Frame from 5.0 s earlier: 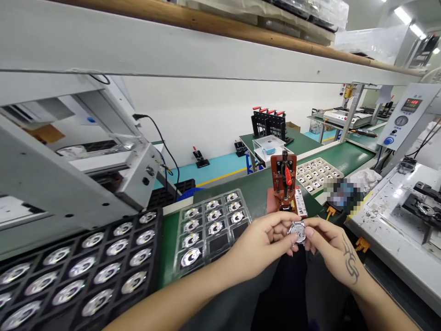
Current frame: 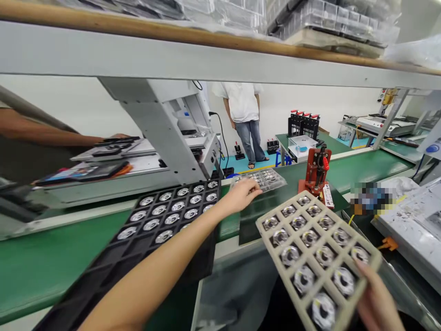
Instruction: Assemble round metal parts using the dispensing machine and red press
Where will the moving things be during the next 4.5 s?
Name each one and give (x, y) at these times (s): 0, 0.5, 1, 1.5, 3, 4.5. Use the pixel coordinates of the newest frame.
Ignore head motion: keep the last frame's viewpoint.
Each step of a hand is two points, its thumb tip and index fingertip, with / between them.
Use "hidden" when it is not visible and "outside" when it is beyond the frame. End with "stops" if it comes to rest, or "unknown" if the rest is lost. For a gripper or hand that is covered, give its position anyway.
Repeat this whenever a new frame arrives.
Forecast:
round metal watch case: hidden (245, 214) (248, 222) (248, 222) (412, 227) outside
clear plastic parts tray: (258, 180) (264, 205) (266, 211) (266, 208) (302, 180) hidden
beige parts tray: (316, 256) (267, 217) (267, 216) (267, 211) (303, 182) hidden
left hand: (262, 192)/(257, 197) (269, 229)/(266, 235) (271, 243)/(271, 251) (271, 236)/(268, 243) (394, 230)/(400, 237) (438, 195)/(440, 186)
right hand: (344, 255)/(334, 242) (272, 238)/(268, 242) (282, 260)/(284, 250) (299, 256)/(298, 251) (384, 239)/(386, 226) outside

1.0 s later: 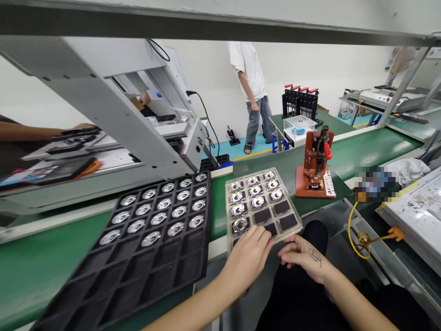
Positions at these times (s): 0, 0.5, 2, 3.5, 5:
round metal watch case: (239, 224) (239, 224) outside outside outside
round metal watch case: hidden hidden outside outside (412, 288)
clear plastic parts tray: (260, 208) (258, 205) (259, 182) stops
beige parts tray: (262, 213) (259, 209) (260, 184) stops
left hand: (268, 240)/(269, 248) (268, 233)/(266, 239) (415, 234)/(421, 241) outside (396, 291)/(413, 291)
right hand: (281, 258)/(283, 244) (299, 253)/(298, 245) (399, 241)/(401, 224) outside outside

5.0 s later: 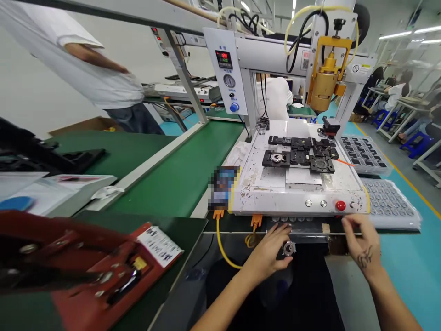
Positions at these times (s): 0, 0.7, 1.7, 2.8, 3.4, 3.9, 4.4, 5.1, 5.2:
round metal watch case: (289, 248) (306, 245) (300, 234) (278, 250) (272, 257) (271, 261) (269, 263) stops
round metal case back: hidden (309, 228) hidden (297, 243) (294, 253) (291, 257) stops
left hand: (287, 257)/(292, 246) (306, 256)/(311, 240) (300, 243)/(302, 231) (286, 259)/(279, 239) (269, 259)/(277, 243) (266, 259)/(276, 244) (265, 262)/(275, 246) stops
right hand: (342, 221)/(340, 218) (316, 231)/(309, 227) (318, 242)/(312, 242) (296, 237)/(301, 241) (294, 246)/(302, 254) (289, 249)/(300, 259) stops

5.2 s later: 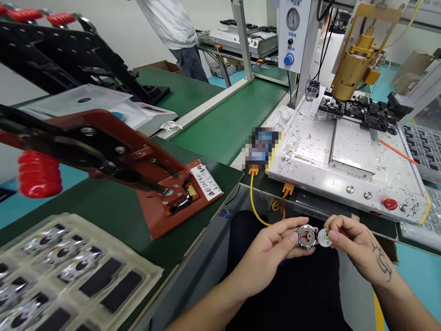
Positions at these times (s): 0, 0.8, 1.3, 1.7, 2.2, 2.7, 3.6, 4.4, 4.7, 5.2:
round metal watch case: hidden hidden hidden hidden hidden hidden hidden (173, 200) (169, 202) outside
round metal watch case: (306, 236) (308, 235) (308, 237) (308, 237) (302, 230) (284, 231) (193, 252) (147, 205) (168, 200) (99, 233)
round metal case back: (325, 237) (312, 240) (310, 239) (310, 238) (302, 229) (284, 230) (193, 252) (147, 205) (168, 200) (99, 233)
red-handled press lever: (39, 174) (39, 174) (39, 174) (39, 174) (39, 174) (39, 174) (43, 170) (25, 68) stops
left hand: (302, 233)/(310, 220) (307, 234)/(315, 220) (309, 237)/(316, 222) (310, 239)/(316, 223) (302, 235)/(303, 209) (290, 233)/(289, 229) (98, 203)/(76, 237) (184, 201)/(181, 196) (181, 199)/(177, 196) (3, 311)/(8, 281)
right hand: (326, 231)/(333, 243) (316, 234)/(321, 244) (313, 234)/(320, 244) (313, 233)/(319, 243) (307, 232)/(302, 231) (291, 227)/(294, 230) (248, 223)/(238, 206) (192, 197)/(185, 189) (194, 195)/(195, 186) (168, 198)/(168, 192)

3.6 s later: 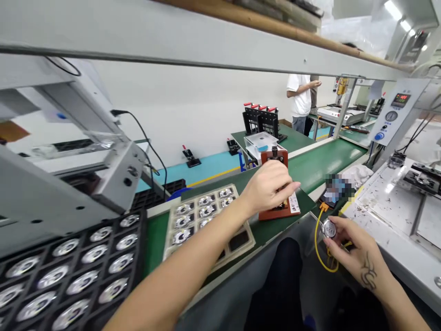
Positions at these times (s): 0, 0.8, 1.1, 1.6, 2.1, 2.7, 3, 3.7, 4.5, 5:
round metal watch case: hidden (277, 201) (276, 202) (234, 208) (244, 218) (255, 232) (257, 236) (256, 239) (266, 233) (280, 225)
round metal watch case: (329, 228) (284, 198) (287, 200) (269, 202) (267, 204) hidden hidden hidden hidden hidden
round metal case back: (329, 228) (284, 198) (287, 200) (269, 202) (267, 204) hidden hidden hidden hidden hidden
red-handled press lever: (277, 171) (276, 136) (276, 136) (276, 136) (278, 140) (278, 174) stops
left hand: (302, 190)/(289, 199) (282, 205)/(280, 201) (283, 203)/(280, 200) (234, 216)/(235, 205) (240, 227)/(245, 213) (253, 244)/(255, 226) (256, 249)/(258, 231) (259, 253)/(260, 232) (273, 247)/(265, 223) (279, 226)/(273, 228)
right hand: (329, 240)/(327, 224) (287, 205)/(286, 198) (286, 204)/(288, 198) (279, 199)/(279, 195) (273, 135)/(261, 143) (281, 199)/(272, 182) (271, 220)/(262, 222) (260, 230)/(254, 237) (265, 240)/(259, 233) (287, 225)/(285, 220)

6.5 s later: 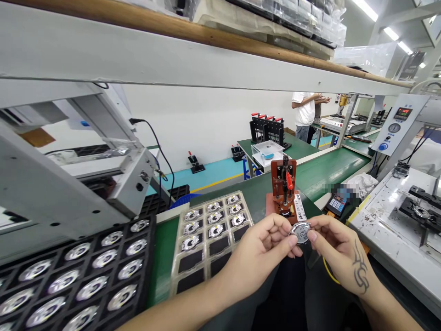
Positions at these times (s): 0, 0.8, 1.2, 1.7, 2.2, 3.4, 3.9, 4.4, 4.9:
round metal watch case: (300, 232) (304, 233) (305, 234) (305, 234) (299, 236) outside outside outside hidden
round metal watch case: (238, 220) (238, 220) (238, 220) (238, 220) (238, 220) (238, 220) (238, 220) (240, 214) (365, 242)
left hand: (304, 236)/(291, 237) (307, 237)/(294, 238) (308, 237)/(296, 240) (308, 237)/(295, 239) (303, 241)/(296, 238) outside (209, 235)/(207, 232) (245, 216)/(243, 215) (358, 247)/(367, 253)
right hand: (308, 232)/(303, 230) (310, 231)/(305, 228) (310, 232)/(306, 228) (310, 233)/(305, 229) (298, 239)/(296, 243) unknown

